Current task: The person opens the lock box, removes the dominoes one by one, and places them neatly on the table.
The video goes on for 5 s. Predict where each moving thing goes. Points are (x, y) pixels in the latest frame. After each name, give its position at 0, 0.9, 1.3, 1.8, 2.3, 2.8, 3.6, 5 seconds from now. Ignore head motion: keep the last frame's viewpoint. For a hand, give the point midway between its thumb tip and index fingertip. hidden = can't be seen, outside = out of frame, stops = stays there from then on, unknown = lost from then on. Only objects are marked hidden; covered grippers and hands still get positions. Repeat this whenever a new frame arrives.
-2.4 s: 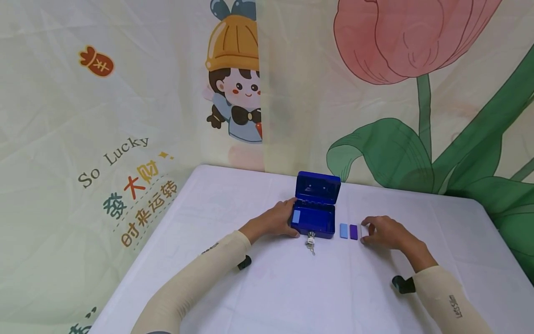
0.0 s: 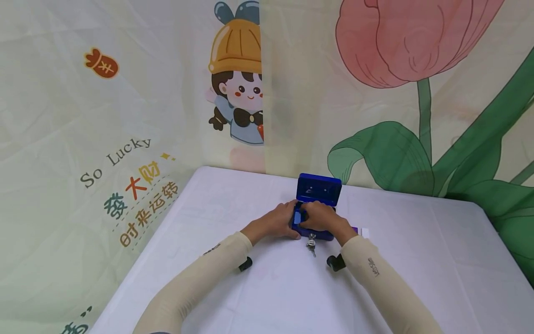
light blue domino: (297, 217) (297, 216) (297, 217) (300, 217) (304, 218) (306, 217) (311, 217) (325, 216)
right hand: (285, 218) (282, 216) (282, 216) (285, 217) (287, 218) (290, 219) (294, 218) (307, 217)

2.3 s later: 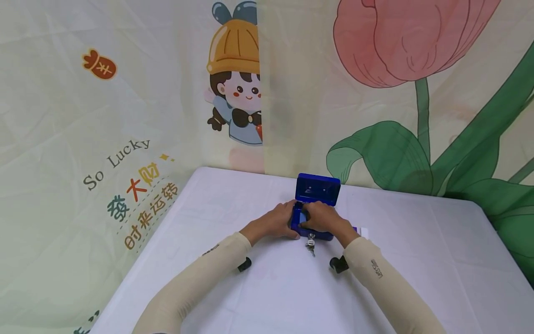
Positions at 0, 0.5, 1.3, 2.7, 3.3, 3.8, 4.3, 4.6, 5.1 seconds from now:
light blue domino: (303, 218) (306, 217) (310, 217) (324, 216) (331, 215) (338, 216) (345, 219) (350, 221) (356, 226)
right hand: (286, 218) (289, 219) (293, 218) (306, 217) (314, 218) (320, 218) (327, 221) (332, 224) (338, 228)

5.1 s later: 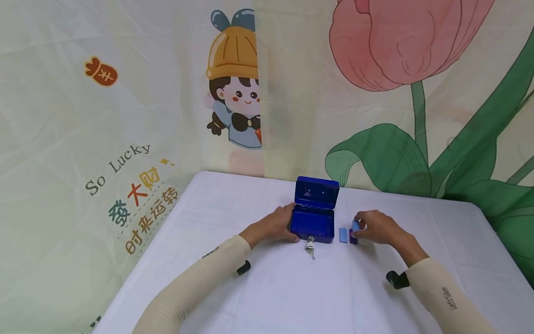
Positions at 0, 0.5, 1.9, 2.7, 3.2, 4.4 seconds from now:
light blue domino: (355, 226) (363, 229) (373, 235) stops
right hand: (338, 229) (345, 232) (354, 238) stops

